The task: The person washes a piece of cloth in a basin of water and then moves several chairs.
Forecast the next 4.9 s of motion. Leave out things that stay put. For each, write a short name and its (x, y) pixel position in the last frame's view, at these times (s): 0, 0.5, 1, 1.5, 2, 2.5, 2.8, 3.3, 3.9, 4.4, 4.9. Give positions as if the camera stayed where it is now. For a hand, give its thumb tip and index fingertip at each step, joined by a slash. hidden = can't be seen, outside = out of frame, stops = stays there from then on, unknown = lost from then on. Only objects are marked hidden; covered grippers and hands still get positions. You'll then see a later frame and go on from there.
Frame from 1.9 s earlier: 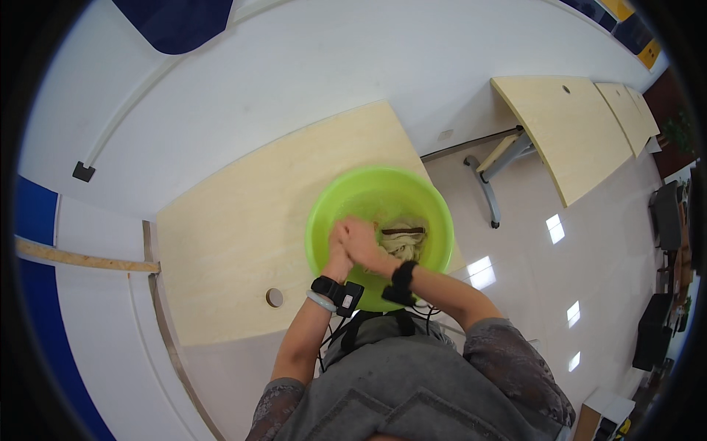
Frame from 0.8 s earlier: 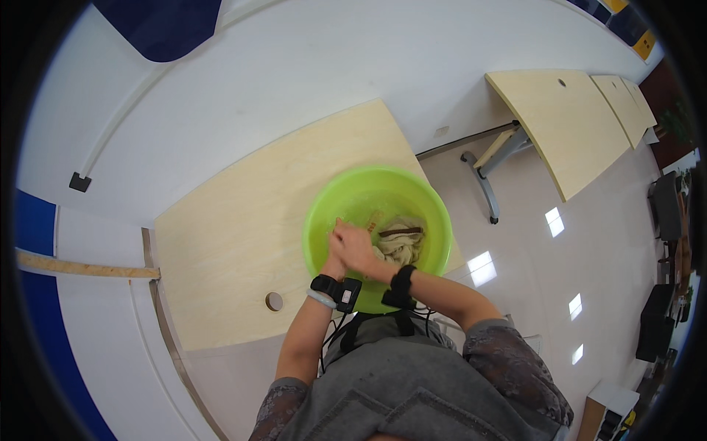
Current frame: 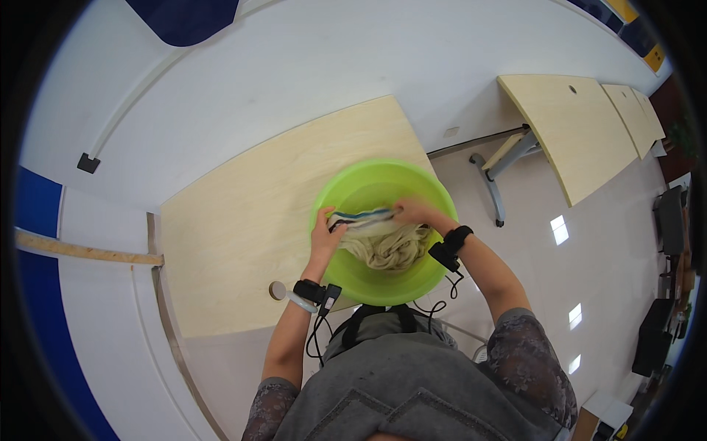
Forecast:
cream cloth with striped trim: (381, 240) (382, 243) (404, 237) (383, 245) (384, 239) (371, 213) (381, 225) (381, 230) (396, 229) (392, 232) (355, 242)
left hand: (344, 226)/(333, 210) (362, 239)/(352, 225) (351, 219)/(365, 221) (361, 220)/(367, 226) (355, 217)/(351, 216) (327, 202)/(324, 208) (359, 234)/(344, 217) (355, 235)/(350, 224) (348, 217)/(358, 214) (339, 221)/(350, 220) (336, 222)/(324, 217)
right hand: (390, 217)/(395, 205) (380, 224)/(381, 208) (351, 224)/(355, 220) (370, 208)/(379, 215) (382, 212)/(381, 193) (395, 224)/(387, 218) (388, 219)/(395, 207) (381, 211)/(388, 202) (349, 218)/(355, 219) (339, 223)/(347, 225) (387, 239)/(384, 230)

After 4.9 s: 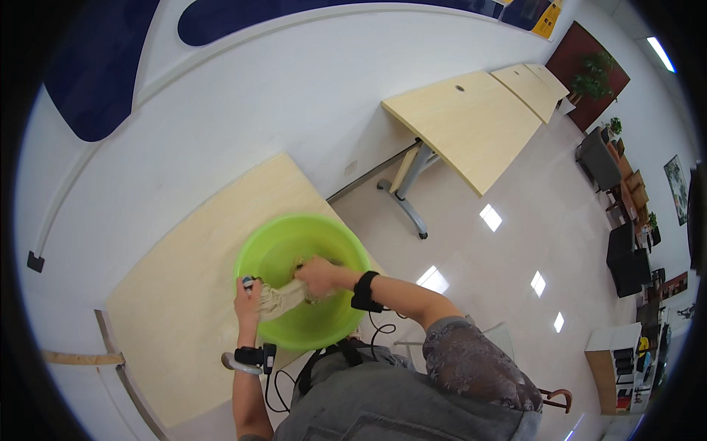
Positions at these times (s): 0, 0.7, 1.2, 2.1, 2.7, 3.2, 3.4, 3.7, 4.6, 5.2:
cream cloth with striped trim: (282, 298) (294, 284) (286, 289) (293, 279) (283, 287) (277, 281) (288, 284) (293, 284) (293, 279) (273, 284)
left hand: (259, 284)/(248, 281) (282, 285)/(283, 285) (273, 273)/(280, 266) (269, 285)/(264, 279) (280, 282)/(288, 282) (273, 280)/(282, 280) (273, 281)/(280, 283) (283, 292)/(273, 284) (288, 279)/(293, 282) (285, 278)/(291, 272)
right hand: (310, 287)/(305, 279) (290, 275)/(292, 264) (274, 270)/(282, 269) (311, 267)/(310, 261) (292, 287)/(289, 275) (280, 286)/(285, 280) (292, 278)/(294, 268) (314, 287)/(305, 267) (305, 270)/(308, 263) (286, 291)/(284, 281)

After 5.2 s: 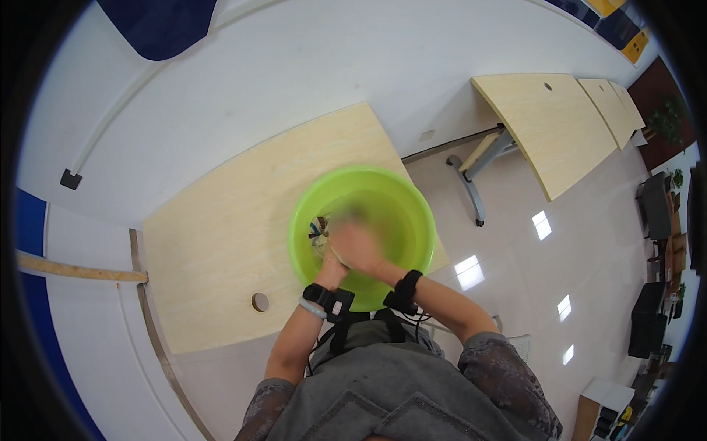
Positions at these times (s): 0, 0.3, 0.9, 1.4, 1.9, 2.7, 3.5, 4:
cream cloth with striped trim: (329, 233) (350, 233) (351, 233) (328, 235) (329, 232) (350, 233) (356, 236) (350, 234)
left hand: (343, 229)/(350, 225) (347, 241)/(342, 231) (362, 244)/(355, 229) (340, 233)/(359, 232) (346, 229)/(355, 228) (353, 238)/(352, 236) (345, 235)/(348, 232) (377, 282)/(381, 270)
right hand: (341, 243)/(341, 233) (379, 220)/(383, 202) (383, 223)/(387, 205) (342, 239)/(347, 240) (349, 232)/(353, 232) (376, 225)/(382, 216) (389, 209)/(395, 210) (355, 257)/(363, 253)

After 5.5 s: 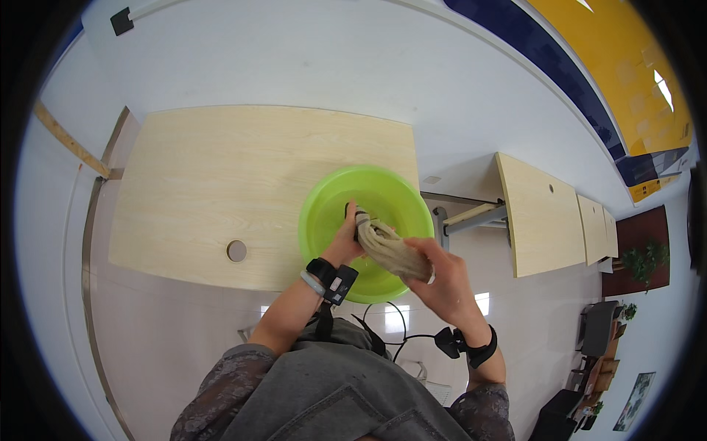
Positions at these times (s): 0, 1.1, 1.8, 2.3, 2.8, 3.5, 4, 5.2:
cream cloth with striped trim: (389, 249) (375, 235) (361, 239) (372, 205) (370, 229) (351, 243) (358, 228) (377, 240)
left hand: (355, 201)/(384, 212) (362, 236)/(375, 240) (358, 250)/(361, 238) (364, 200)/(356, 181) (386, 247)/(397, 236) (355, 274)/(357, 272) (356, 266)/(365, 267) (392, 262)/(414, 252)
right hand: (415, 275)/(415, 241) (397, 209)/(379, 202) (361, 216)/(364, 197) (387, 196)/(390, 195) (361, 223)/(360, 209) (330, 242)/(336, 240) (341, 207)/(339, 219) (365, 204)/(361, 206)

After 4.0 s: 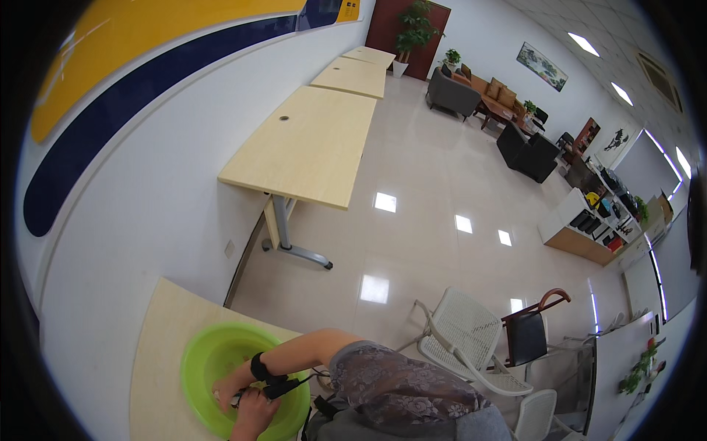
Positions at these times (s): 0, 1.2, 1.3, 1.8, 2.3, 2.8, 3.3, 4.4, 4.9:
cream cloth with striped trim: (236, 397) (237, 419) (241, 418) (248, 423) (247, 416) (245, 413) (247, 408) (433, 267) (462, 274)
left hand: (272, 407)/(275, 399) (254, 424)/(243, 415) (256, 425)/(249, 416) (280, 425)/(277, 421) (275, 407)/(274, 406) (277, 406)/(276, 399) (268, 429)/(275, 424) (411, 262)/(408, 257) (449, 271)/(449, 278)
right hand: (215, 409)/(227, 407) (208, 406)/(210, 407) (212, 410)/(213, 411) (241, 432)/(241, 429) (241, 416)/(243, 415) (235, 413)/(238, 412) (218, 391)/(231, 398) (449, 284)/(457, 258) (478, 277)/(486, 257)

